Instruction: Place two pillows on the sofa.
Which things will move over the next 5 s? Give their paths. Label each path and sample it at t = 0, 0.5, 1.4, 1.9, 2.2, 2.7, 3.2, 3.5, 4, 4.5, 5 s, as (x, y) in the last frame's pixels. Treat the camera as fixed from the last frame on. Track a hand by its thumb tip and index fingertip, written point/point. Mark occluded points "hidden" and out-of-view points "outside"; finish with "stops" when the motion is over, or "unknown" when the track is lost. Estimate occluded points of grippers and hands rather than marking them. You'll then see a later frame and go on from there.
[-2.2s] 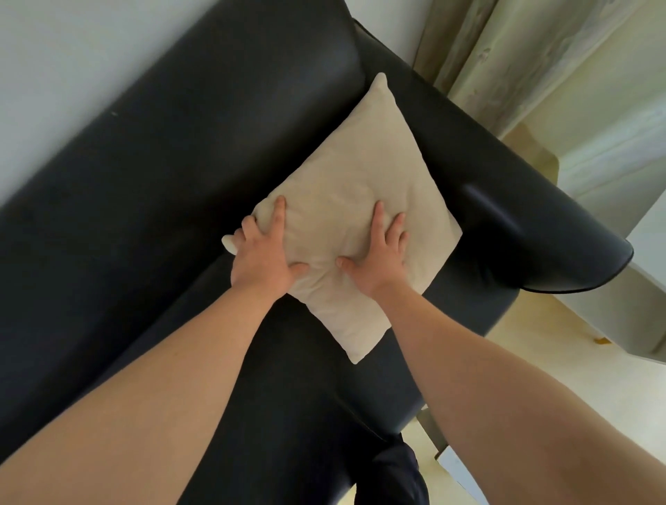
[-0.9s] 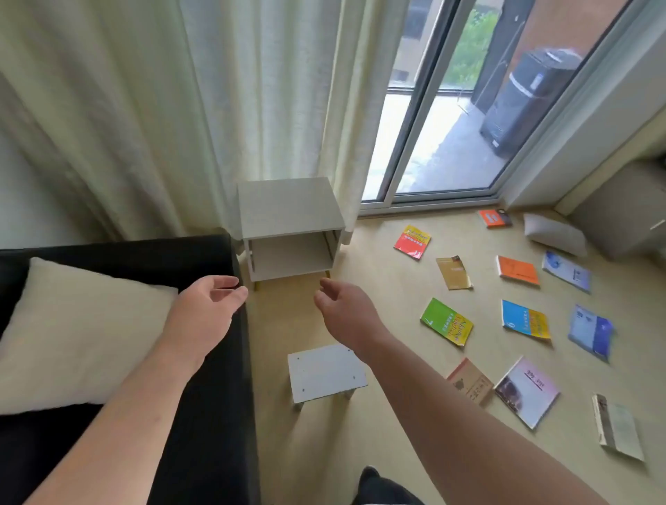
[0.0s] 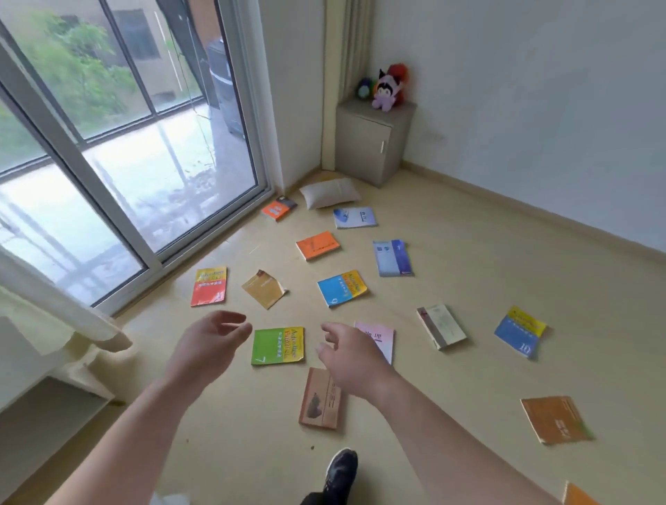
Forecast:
rectangular beige pillow: (330, 193) (330, 193) (330, 193) (330, 193) (330, 193) (330, 193) (330, 193) (330, 193) (330, 193) (326, 193) (354, 158)
left hand: (248, 322)/(248, 317) (382, 224)/(381, 224) (441, 139)/(439, 140) (426, 110)/(425, 110) (422, 103)/(423, 100) (409, 87)/(409, 88) (374, 97)/(373, 98) (364, 104)/(363, 104) (347, 158)/(346, 158) (351, 184)/(349, 187) (347, 145)/(353, 153)
right hand: (319, 342)/(322, 322) (438, 246)/(441, 237) (495, 139)/(491, 138) (463, 100)/(460, 101) (454, 91)/(450, 92) (428, 74)/(421, 76) (388, 75)/(381, 78) (364, 92)/(357, 95) (347, 155)/(341, 158) (337, 179)/(336, 184) (341, 144)/(340, 146)

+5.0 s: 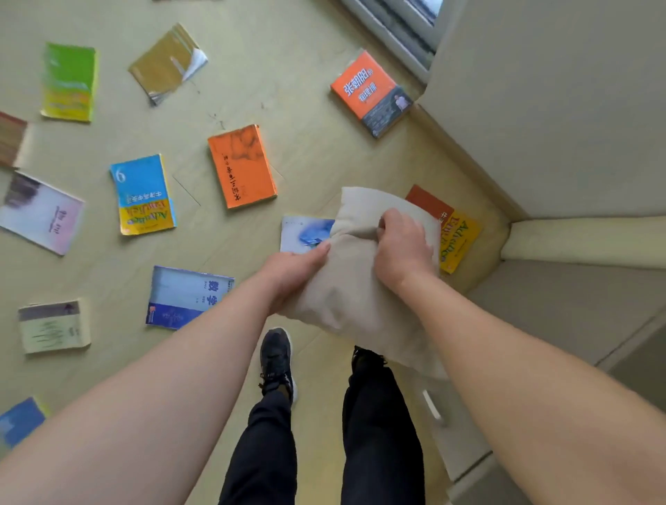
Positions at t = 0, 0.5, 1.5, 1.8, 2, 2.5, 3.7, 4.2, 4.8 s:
rectangular beige pillow: (364, 281) (165, 423) outside outside outside outside hidden outside outside
left hand: (333, 244)/(320, 268) outside unknown
right hand: (388, 233)/(381, 230) (42, 428)/(118, 340) unknown

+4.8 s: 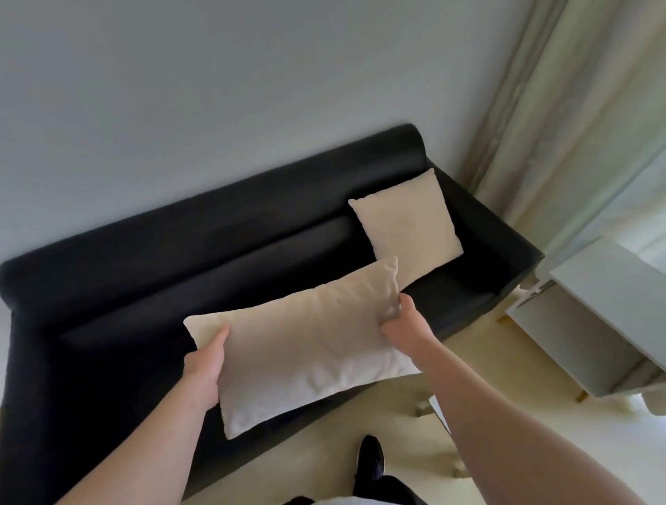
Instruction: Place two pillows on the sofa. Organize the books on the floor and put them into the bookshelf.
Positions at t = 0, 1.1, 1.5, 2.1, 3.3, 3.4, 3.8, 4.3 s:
rectangular beige pillow: (304, 349) (316, 268) (323, 268) (391, 274) (391, 274) (391, 274) hidden hidden
left hand: (228, 321)/(216, 348) (284, 262)/(277, 273) (296, 265)/(288, 267) (296, 228)/(294, 231) (596, 451)/(593, 450) outside outside outside
right hand: (388, 324)/(396, 293) (339, 239)/(359, 238) (340, 246)/(356, 233) (353, 220)/(364, 224) outside outside outside outside

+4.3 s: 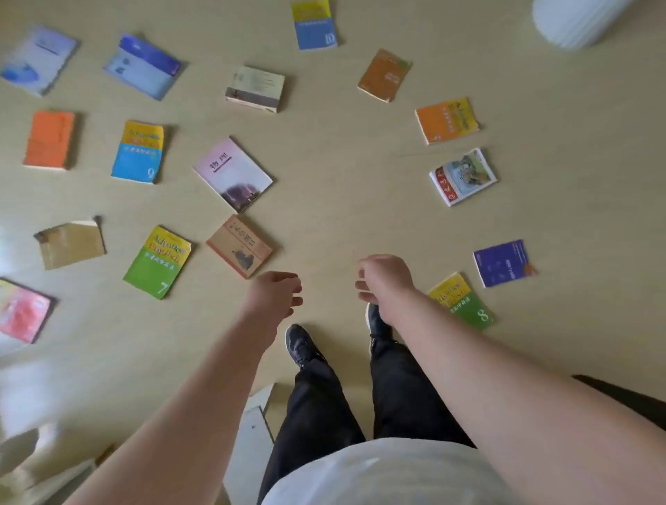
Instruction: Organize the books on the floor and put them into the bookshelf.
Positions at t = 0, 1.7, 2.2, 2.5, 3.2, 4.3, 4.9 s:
green and yellow English book 8: (461, 302) (465, 300) (439, 196) (422, 181) (394, 175) (242, 282) (150, 320)
white and red illustrated magazine: (463, 176) (463, 176) (463, 176) (463, 176) (460, 167) (282, 246) (151, 321)
left hand: (295, 284)/(299, 281) (429, 244)/(431, 245) (438, 177)/(467, 158) (416, 170)/(415, 170) (398, 176)/(395, 175) (278, 298)/(257, 284) (157, 330)/(152, 329)
right hand: (365, 273)/(357, 273) (453, 289)/(451, 287) (461, 191)/(462, 192) (448, 162)/(459, 165) (451, 176)/(451, 183) (277, 234)/(279, 238) (151, 305)/(138, 312)

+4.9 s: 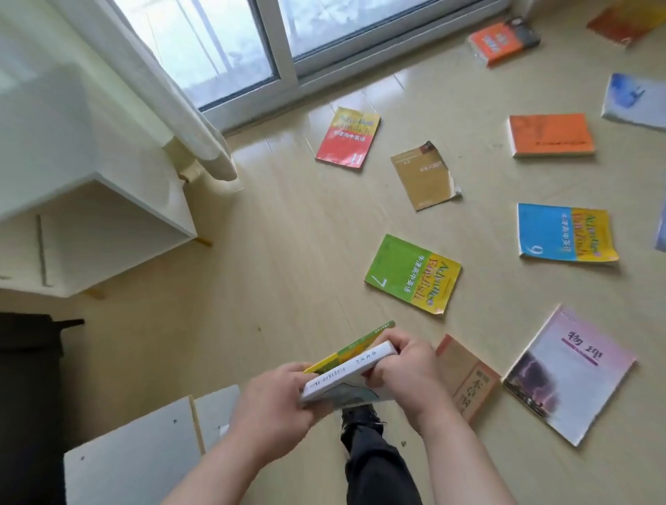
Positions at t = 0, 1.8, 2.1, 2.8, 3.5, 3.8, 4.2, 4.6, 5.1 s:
green and yellow English book 8: (349, 350) (168, 291) (174, 302) (117, 259) (120, 234) (134, 235) (139, 234) (150, 231) (146, 225)
white and red illustrated magazine: (350, 375) (130, 280) (134, 295) (43, 274) (54, 246) (63, 250) (56, 251) (59, 256) (54, 249)
left hand: (334, 401)/(337, 381) (134, 290)/(138, 288) (135, 298)/(139, 293) (74, 275)/(77, 273) (77, 274)/(80, 268) (65, 284)/(65, 284) (97, 275)/(95, 273) (92, 281)/(100, 281) (94, 276)/(96, 273)
right hand: (380, 381)/(369, 369) (168, 280)/(169, 285) (169, 290)/(179, 293) (95, 280)/(100, 276) (107, 250)/(119, 239) (145, 250)/(153, 245) (149, 262)/(148, 260) (159, 259)/(160, 258) (153, 251)/(158, 251)

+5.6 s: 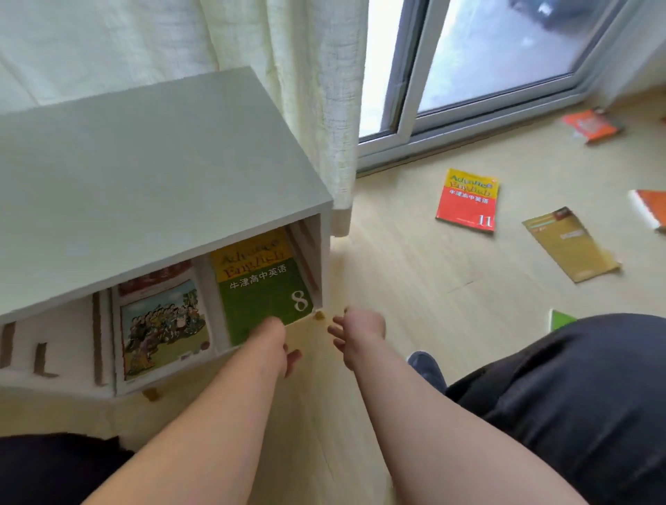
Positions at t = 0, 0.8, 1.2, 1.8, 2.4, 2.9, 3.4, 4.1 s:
green and yellow English book 7: (562, 320) (562, 320) (562, 320) (562, 320) (593, 373) (595, 328) (461, 327) (242, 371)
thick brown book with red spine: hidden hidden outside outside outside outside outside (415, 381)
left hand: (276, 326)/(286, 336) (647, 307)/(644, 310) (579, 323)/(579, 318) (571, 345)/(580, 317) (579, 339)/(568, 329) (577, 318)/(576, 320) (443, 314)/(444, 320) (179, 397)/(182, 397)
right hand: (349, 315)/(341, 317) outside unknown

